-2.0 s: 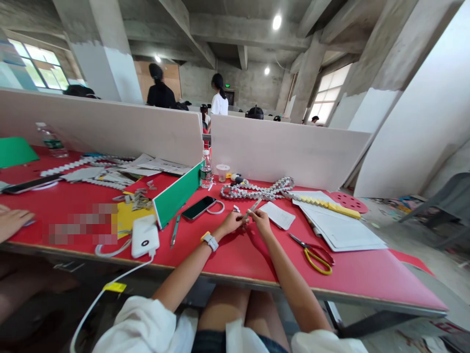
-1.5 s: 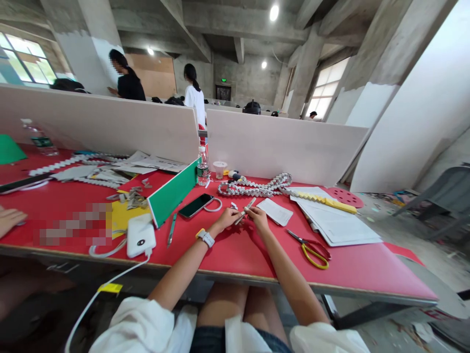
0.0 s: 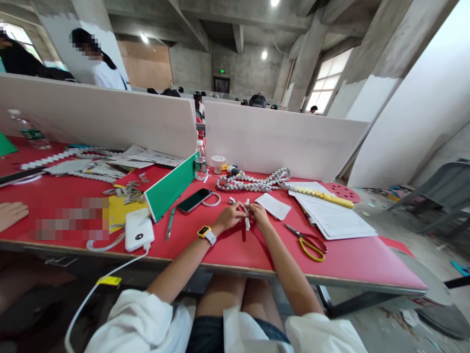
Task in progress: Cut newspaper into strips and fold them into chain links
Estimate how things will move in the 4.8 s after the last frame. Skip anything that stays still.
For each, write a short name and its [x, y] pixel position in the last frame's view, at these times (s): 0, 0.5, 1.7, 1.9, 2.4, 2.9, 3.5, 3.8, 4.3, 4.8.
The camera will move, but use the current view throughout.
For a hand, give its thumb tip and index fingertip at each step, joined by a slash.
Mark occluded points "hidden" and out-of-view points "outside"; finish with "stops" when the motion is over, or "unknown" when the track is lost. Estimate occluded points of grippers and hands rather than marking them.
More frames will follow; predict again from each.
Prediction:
folded newspaper strip: [248, 215] [251, 215] [245, 209] [242, 216] [245, 213] [243, 207] [246, 205] [246, 207] [247, 206] [243, 203]
left hand: [244, 216]/[249, 217] [248, 220]/[252, 220] [245, 216]/[246, 204] [244, 214]/[247, 209] [245, 213]/[248, 208] [242, 206]/[244, 205] [246, 209]/[247, 212] [245, 208]/[246, 210] [246, 209]/[247, 212] [242, 203]/[244, 205]

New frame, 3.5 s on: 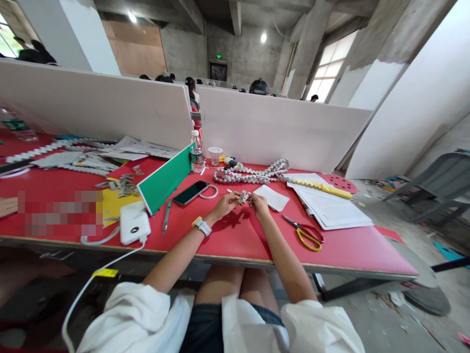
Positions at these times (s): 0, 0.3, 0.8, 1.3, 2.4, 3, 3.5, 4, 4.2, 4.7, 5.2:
left hand: [243, 201]/[244, 204] [242, 200]/[244, 202] [244, 201]/[245, 204] [239, 196]/[242, 197] [239, 197]/[237, 199] [239, 197]/[236, 201] [242, 201]/[239, 203] [241, 199]/[232, 197] [242, 199]/[230, 198] [240, 198]/[234, 192] [239, 195]/[233, 191]
right hand: [248, 193]/[249, 197] [249, 193]/[250, 197] [247, 194]/[248, 199] [245, 192]/[242, 195] [241, 196]/[239, 195] [241, 195]/[241, 197] [247, 192]/[247, 193] stops

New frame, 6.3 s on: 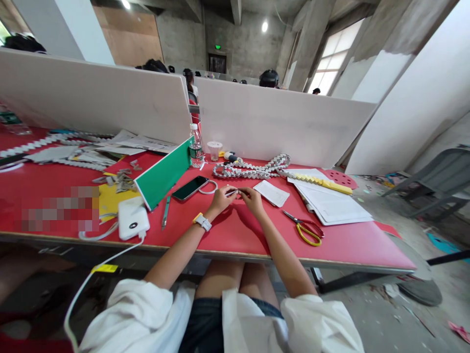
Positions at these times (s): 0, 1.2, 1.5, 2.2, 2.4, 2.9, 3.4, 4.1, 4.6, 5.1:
left hand: [238, 193]/[238, 190] [236, 192]/[237, 193] [236, 192]/[238, 193] [238, 191]/[234, 185] [237, 189]/[234, 188] [232, 187]/[231, 190] [232, 185]/[232, 191] [235, 189]/[231, 192] [236, 190]/[236, 184] [236, 195]/[237, 194]
right hand: [239, 193]/[237, 189] [239, 194]/[234, 191] [238, 194]/[233, 189] [242, 195]/[235, 186] [239, 197]/[237, 183] [235, 197]/[234, 193] [233, 199]/[232, 195] [233, 197]/[233, 200] [237, 192]/[239, 199] [240, 190]/[239, 195]

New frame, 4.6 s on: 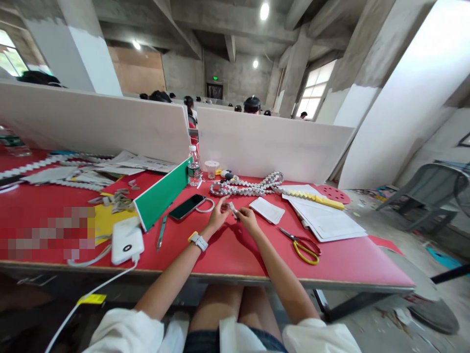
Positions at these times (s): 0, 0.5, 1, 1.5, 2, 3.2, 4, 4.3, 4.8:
left hand: [233, 207]/[233, 202] [233, 212]/[234, 212] [234, 213]/[237, 210] [227, 206]/[227, 197] [229, 207]/[231, 201] [231, 208]/[231, 207] [232, 208]/[231, 211] [232, 209]/[231, 213] [232, 211]/[230, 215]

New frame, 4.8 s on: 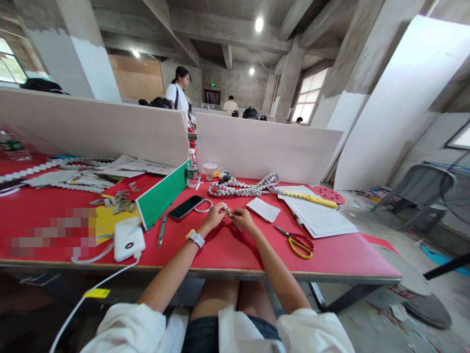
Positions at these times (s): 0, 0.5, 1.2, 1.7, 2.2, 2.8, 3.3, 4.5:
right hand: [229, 215]/[231, 219] [234, 211]/[236, 212] [236, 210]/[240, 211] [235, 209]/[237, 211] [233, 211]/[235, 212] [234, 210]/[239, 206] [235, 209]/[239, 205] [237, 206]/[241, 209]

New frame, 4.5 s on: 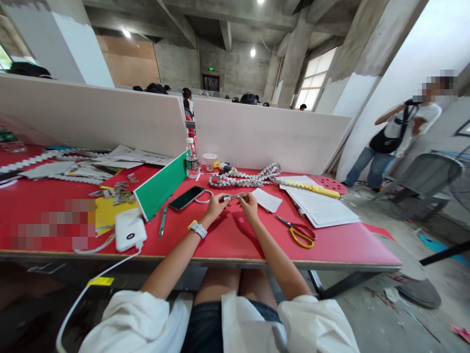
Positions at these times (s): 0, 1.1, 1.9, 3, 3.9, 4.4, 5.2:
folded newspaper strip: [234, 197] [237, 201] [231, 199] [229, 199] [231, 198] [231, 201] [213, 191]
left hand: [231, 199]/[231, 196] [233, 204]/[235, 195] [230, 199]/[230, 199] [231, 199]/[229, 202] [233, 200]/[233, 198] [230, 203]/[231, 195] [214, 191]/[213, 190]
right hand: [238, 196]/[242, 199] [236, 205]/[237, 194] [235, 204]/[235, 192] [236, 199]/[237, 201] [237, 196]/[230, 198] [233, 202]/[234, 204] [247, 195]/[245, 198]

